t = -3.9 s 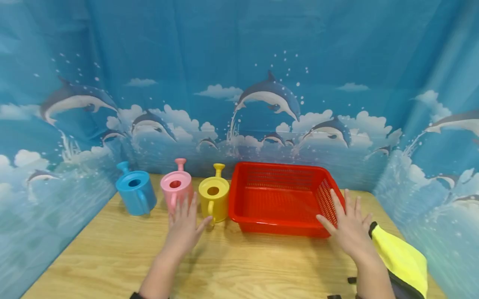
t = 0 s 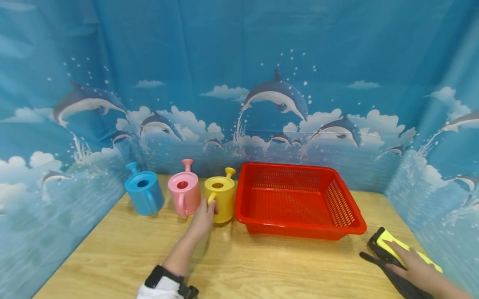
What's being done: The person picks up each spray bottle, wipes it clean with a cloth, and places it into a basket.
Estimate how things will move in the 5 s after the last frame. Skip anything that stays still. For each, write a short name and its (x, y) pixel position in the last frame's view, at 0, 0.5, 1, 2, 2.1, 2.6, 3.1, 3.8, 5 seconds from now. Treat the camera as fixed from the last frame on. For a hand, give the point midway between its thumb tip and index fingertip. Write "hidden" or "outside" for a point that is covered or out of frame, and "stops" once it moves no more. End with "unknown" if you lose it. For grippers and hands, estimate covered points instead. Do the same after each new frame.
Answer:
yellow watering can: (220, 199) (218, 202) (211, 192) (214, 183) (218, 183) (242, 194) (265, 204) stops
yellow and black cloth: (400, 262) (404, 262) (416, 252) (396, 205) (391, 200) (353, 194) (319, 201) (289, 212) (283, 222)
left hand: (213, 204) (209, 200) (199, 183) (196, 180) (200, 179) (219, 184) (238, 192) (247, 198) (253, 205)
right hand: (385, 254) (393, 245) (413, 228) (394, 185) (391, 182) (352, 176) (319, 189) (284, 215) (271, 219)

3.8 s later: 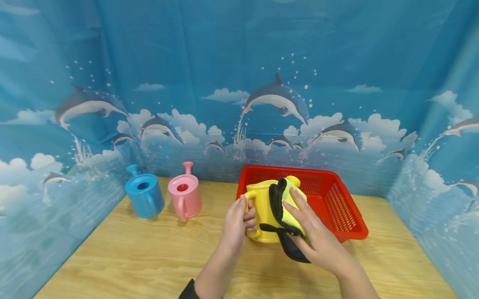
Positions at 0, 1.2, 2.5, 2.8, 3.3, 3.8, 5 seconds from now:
yellow watering can: (263, 210) (263, 208) (258, 206) (256, 199) (262, 204) (256, 195) (261, 201)
yellow and black cloth: (289, 216) (284, 227) (279, 215) (275, 222) (282, 233) (273, 216) (279, 235)
left hand: (247, 201) (253, 208) (252, 209) (244, 205) (238, 204) (242, 206) (235, 203)
right hand: (284, 218) (271, 223) (267, 204) (264, 220) (266, 238) (260, 215) (265, 237)

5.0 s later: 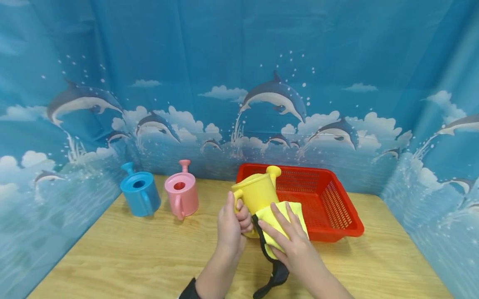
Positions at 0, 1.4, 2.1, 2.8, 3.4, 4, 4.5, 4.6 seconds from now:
yellow watering can: (259, 199) (250, 196) (253, 205) (248, 199) (258, 208) (253, 205) (248, 197) (250, 198)
yellow and black cloth: (277, 233) (273, 227) (271, 209) (274, 224) (280, 215) (276, 213) (277, 236) (278, 234)
left hand: (233, 201) (222, 199) (231, 202) (222, 198) (235, 203) (227, 200) (217, 195) (219, 197)
right hand: (263, 235) (260, 228) (258, 195) (261, 220) (269, 200) (266, 198) (269, 218) (271, 216)

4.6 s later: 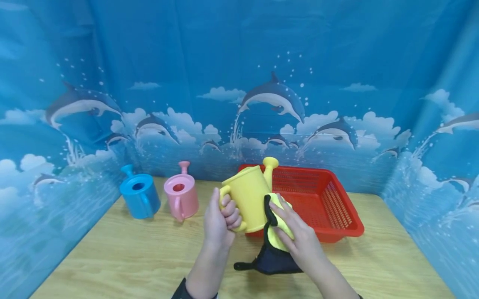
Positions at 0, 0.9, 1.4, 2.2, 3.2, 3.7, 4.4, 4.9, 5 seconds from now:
yellow watering can: (249, 199) (249, 199) (246, 195) (256, 201) (258, 200) (261, 200) (249, 194) (253, 197) (255, 197)
yellow and black cloth: (277, 235) (275, 221) (276, 234) (282, 212) (290, 228) (289, 206) (285, 232) (289, 228) (289, 222)
left hand: (218, 198) (220, 199) (215, 196) (225, 202) (223, 203) (225, 205) (212, 201) (215, 202) (217, 203)
right hand: (270, 216) (269, 189) (271, 205) (277, 174) (283, 185) (281, 170) (279, 191) (282, 184) (282, 180)

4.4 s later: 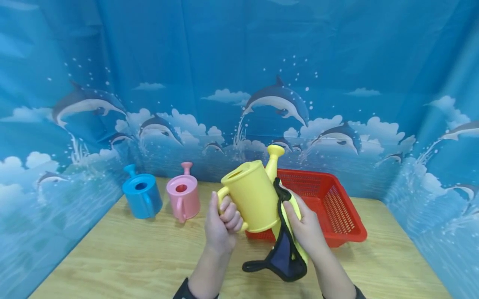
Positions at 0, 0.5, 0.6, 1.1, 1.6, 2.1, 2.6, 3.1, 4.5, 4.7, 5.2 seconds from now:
yellow and black cloth: (288, 235) (292, 231) (293, 225) (293, 216) (291, 227) (293, 236) (301, 242) (306, 230) (318, 223) stops
left hand: (216, 202) (219, 203) (221, 204) (223, 204) (217, 203) (218, 203) (214, 201) (216, 202) (238, 211) (243, 214) (249, 219)
right hand: (282, 194) (286, 187) (286, 183) (286, 177) (284, 188) (286, 196) (295, 203) (312, 199) (329, 197) stops

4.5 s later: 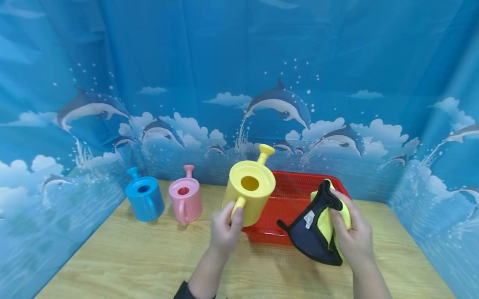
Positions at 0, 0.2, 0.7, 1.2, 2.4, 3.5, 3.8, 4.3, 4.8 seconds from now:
yellow watering can: (249, 192) (251, 193) (252, 195) (253, 195) (255, 196) (253, 208) (246, 210) (248, 211) (241, 208)
yellow and black cloth: (320, 226) (320, 226) (321, 225) (323, 224) (305, 225) (293, 225) (287, 228) (279, 227) (285, 234)
left hand: (240, 214) (244, 217) (251, 222) (257, 225) (259, 225) (269, 238) (270, 241) (269, 244) (264, 240)
right hand: (331, 200) (332, 200) (334, 200) (337, 201) (312, 208) (268, 218) (253, 211) (237, 209) (253, 216)

